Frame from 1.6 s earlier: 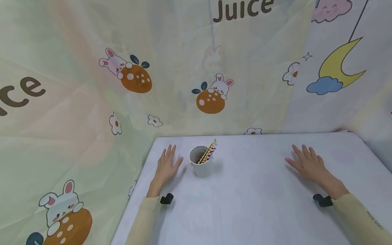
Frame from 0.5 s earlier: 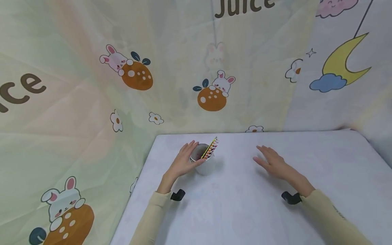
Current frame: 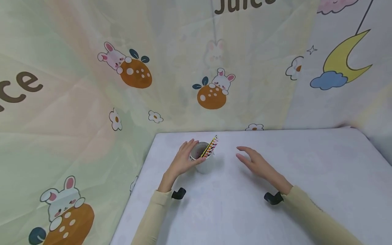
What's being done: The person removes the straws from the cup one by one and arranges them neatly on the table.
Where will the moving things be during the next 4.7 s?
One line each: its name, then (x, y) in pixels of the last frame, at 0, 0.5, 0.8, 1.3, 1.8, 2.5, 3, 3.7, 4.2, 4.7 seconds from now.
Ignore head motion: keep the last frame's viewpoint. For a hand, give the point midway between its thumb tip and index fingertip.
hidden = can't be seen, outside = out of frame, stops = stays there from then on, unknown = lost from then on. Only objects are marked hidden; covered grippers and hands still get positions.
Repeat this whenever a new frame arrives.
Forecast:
pink and white striped straw: hidden hidden hidden hidden (209, 149) (209, 148) (212, 145) (219, 137) (227, 129) (238, 123)
right hand: (239, 152) (222, 154) (216, 153) (213, 151) (211, 150) (213, 149) (217, 142) (225, 132) (235, 125) (247, 119)

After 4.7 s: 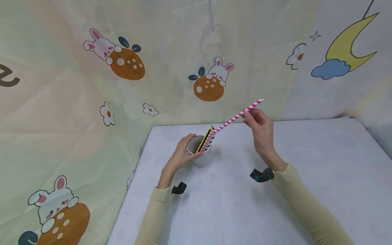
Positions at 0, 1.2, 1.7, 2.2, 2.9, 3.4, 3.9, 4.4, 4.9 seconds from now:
pink and white striped straw: (237, 116) (240, 119) (242, 120) (243, 124) (244, 132) stops
right hand: (247, 112) (241, 117) (239, 122) (237, 127) (237, 132) stops

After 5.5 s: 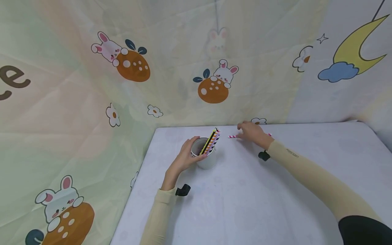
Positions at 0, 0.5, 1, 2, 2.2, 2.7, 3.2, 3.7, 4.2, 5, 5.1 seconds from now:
light purple straw: (211, 144) (211, 144) (211, 144) (211, 144) (211, 144) (213, 143) (212, 144) (212, 144) (213, 143) (215, 138) (216, 137)
right hand: (240, 134) (238, 130) (234, 130) (221, 140) (220, 141) (216, 143) (215, 144) (214, 144) (216, 142) (219, 136) (219, 136)

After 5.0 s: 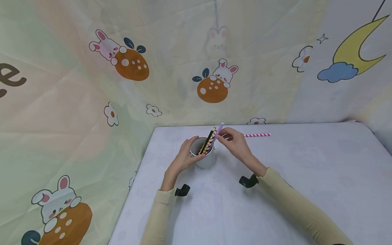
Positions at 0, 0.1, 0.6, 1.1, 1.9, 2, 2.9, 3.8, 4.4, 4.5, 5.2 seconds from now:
light purple straw: (214, 138) (215, 137) (219, 133) (224, 128) (231, 123) (232, 123) (238, 122) (242, 130) (247, 135) (247, 136) (247, 139)
right hand: (218, 136) (218, 136) (222, 131) (227, 126) (236, 120) (237, 118) (239, 119) (238, 132) (241, 135) (241, 136) (239, 139)

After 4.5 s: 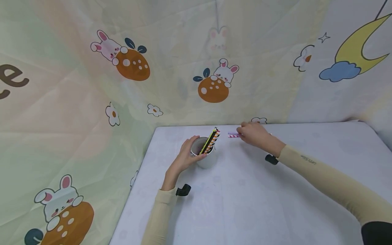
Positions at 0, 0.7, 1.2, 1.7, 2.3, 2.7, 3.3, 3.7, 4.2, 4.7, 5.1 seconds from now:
right hand: (242, 136) (240, 139) (242, 140) (243, 143) (243, 144) (243, 143) (241, 143) (237, 142) (231, 140) (224, 138) (219, 137)

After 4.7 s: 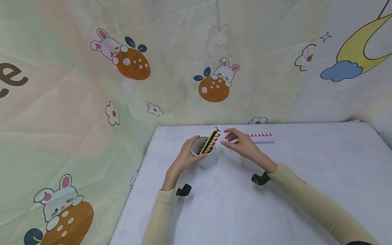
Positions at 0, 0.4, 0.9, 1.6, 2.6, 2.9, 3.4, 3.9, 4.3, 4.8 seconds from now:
orange and white striped straw: (211, 144) (211, 144) (211, 144) (212, 143) (214, 138) (218, 134) (223, 129) (230, 123) (239, 123) (248, 130)
right hand: (224, 138) (220, 137) (217, 137) (217, 138) (221, 128) (226, 124) (232, 117) (240, 110) (245, 108) (242, 118)

